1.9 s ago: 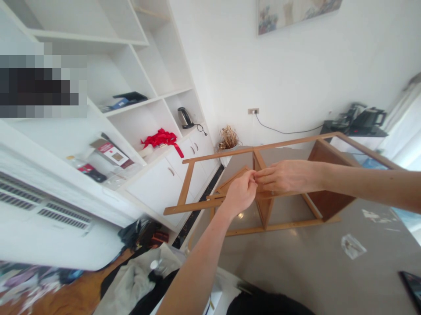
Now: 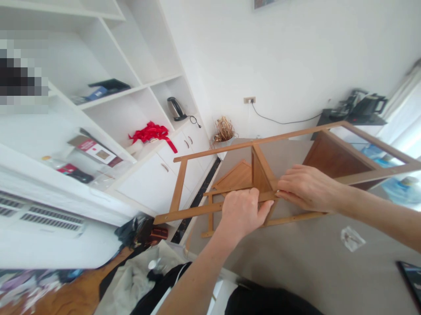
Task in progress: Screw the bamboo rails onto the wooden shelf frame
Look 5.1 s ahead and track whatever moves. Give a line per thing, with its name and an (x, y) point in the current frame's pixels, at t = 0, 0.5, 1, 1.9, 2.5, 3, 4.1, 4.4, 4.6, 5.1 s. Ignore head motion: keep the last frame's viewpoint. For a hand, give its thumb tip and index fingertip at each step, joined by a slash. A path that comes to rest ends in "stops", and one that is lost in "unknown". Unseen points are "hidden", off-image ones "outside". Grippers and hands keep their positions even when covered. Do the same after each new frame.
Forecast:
bamboo shelf frame: (262, 179) (270, 181) (288, 186) (293, 185) (265, 189) (260, 185) (255, 185) (255, 186) (255, 185) (258, 183)
small silver screw: (277, 192) hidden hidden hidden hidden hidden (286, 217) (287, 217) (289, 216) (293, 213)
left hand: (270, 202)/(256, 203) (272, 202)/(257, 203) (277, 202)/(259, 205) (281, 202)/(264, 206) (264, 205)/(257, 204) (272, 228)/(274, 222) (275, 222)/(270, 220) (273, 223)/(268, 222) (267, 224)/(264, 220) (263, 225)/(259, 220)
right hand: (279, 195)/(289, 197) (285, 193)/(291, 203) (296, 195)/(294, 199) (308, 191)/(308, 199) (280, 193)/(292, 200) (289, 207)/(300, 215) (295, 224)/(284, 217) (297, 226)/(285, 217) (298, 224)/(289, 220) (296, 216)/(292, 219)

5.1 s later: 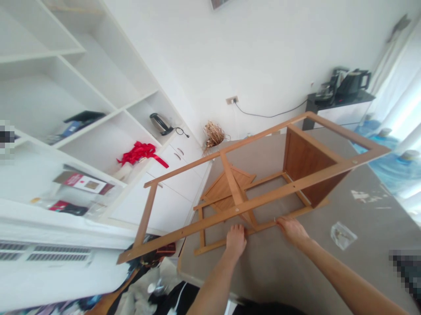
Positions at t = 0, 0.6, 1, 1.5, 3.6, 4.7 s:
bamboo shelf frame: (237, 192) (236, 188) (236, 186) (233, 178) (237, 205) (227, 206)
small silver screw: (275, 220) (273, 210) (272, 204) (270, 196) hidden hidden
left hand: (246, 237)/(243, 231) (249, 244)/(246, 239) (249, 239)/(244, 239) (242, 227)/(237, 229) (215, 159)/(221, 161) (212, 163)/(211, 171)
right hand: (278, 223)/(276, 225) (276, 221)/(277, 222) (275, 220)/(276, 216) (276, 202)/(272, 203) unknown

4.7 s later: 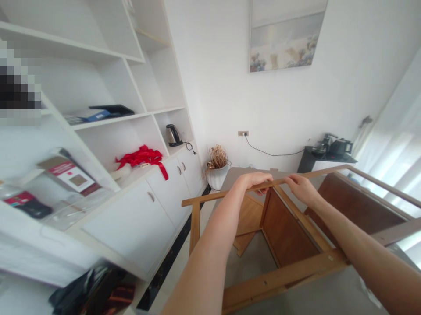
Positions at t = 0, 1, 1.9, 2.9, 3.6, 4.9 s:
left hand: (274, 181)/(271, 188) (273, 182)/(272, 188) (272, 182)/(272, 188) (282, 186)/(272, 191) (267, 180)/(265, 183) (269, 168)/(267, 169)
right hand: (286, 179)/(285, 184) (277, 177)/(279, 183) (276, 177)/(280, 183) (268, 176)/(270, 175) (274, 173)/(275, 178) (277, 176)/(275, 180)

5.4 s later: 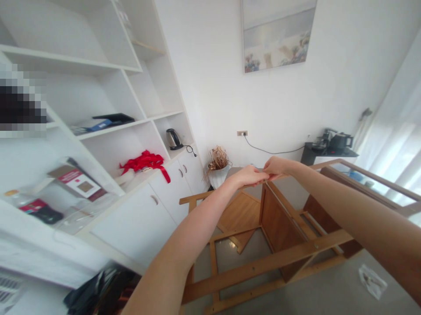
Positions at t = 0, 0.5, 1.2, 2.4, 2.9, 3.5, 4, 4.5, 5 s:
left hand: (268, 179)/(262, 184) (262, 181)/(259, 184) (260, 171)/(261, 175) (269, 179)/(263, 184) (259, 177)/(257, 179) (262, 171)/(266, 174) (259, 170)/(266, 171) (272, 186)/(263, 190) (256, 178)/(255, 181)

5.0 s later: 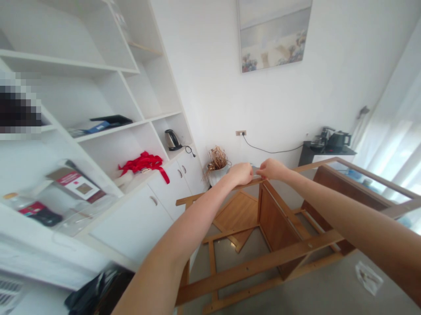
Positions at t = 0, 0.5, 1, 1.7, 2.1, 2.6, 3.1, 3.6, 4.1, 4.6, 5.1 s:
left hand: (252, 178)/(251, 181) (256, 172)/(258, 174) (254, 170)/(261, 170) (256, 184)/(254, 188) (251, 174)/(251, 176) (258, 171)/(259, 174) (255, 173)/(257, 176) (270, 185)/(258, 189) (254, 178)/(252, 182) (254, 173)/(254, 176) (260, 171)/(255, 174)
right hand: (258, 173)/(262, 178) (264, 174)/(259, 176) (265, 175)/(264, 178) (258, 177)/(260, 180) (260, 171)/(260, 174) (264, 175)/(261, 178) (263, 176)/(262, 179) (260, 178)/(261, 179) (261, 172)/(258, 172) (264, 173)/(258, 175) (268, 174)/(264, 179)

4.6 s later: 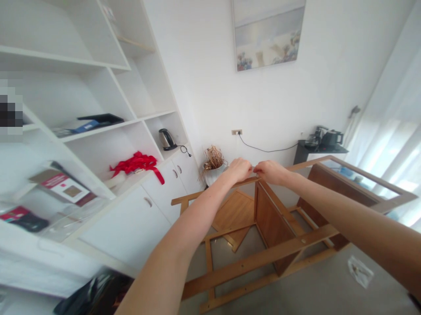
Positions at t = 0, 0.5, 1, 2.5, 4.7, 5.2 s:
small metal hex key: (254, 169) (258, 171) (262, 172) hidden hidden hidden
left hand: (250, 172)/(250, 175) (256, 170)/(252, 173) (261, 173)/(256, 173) (254, 187)/(247, 186) stops
right hand: (260, 172)/(254, 174) (264, 172)/(260, 178) (269, 173)/(264, 177) (258, 175)/(261, 177) (258, 176)/(261, 180) unknown

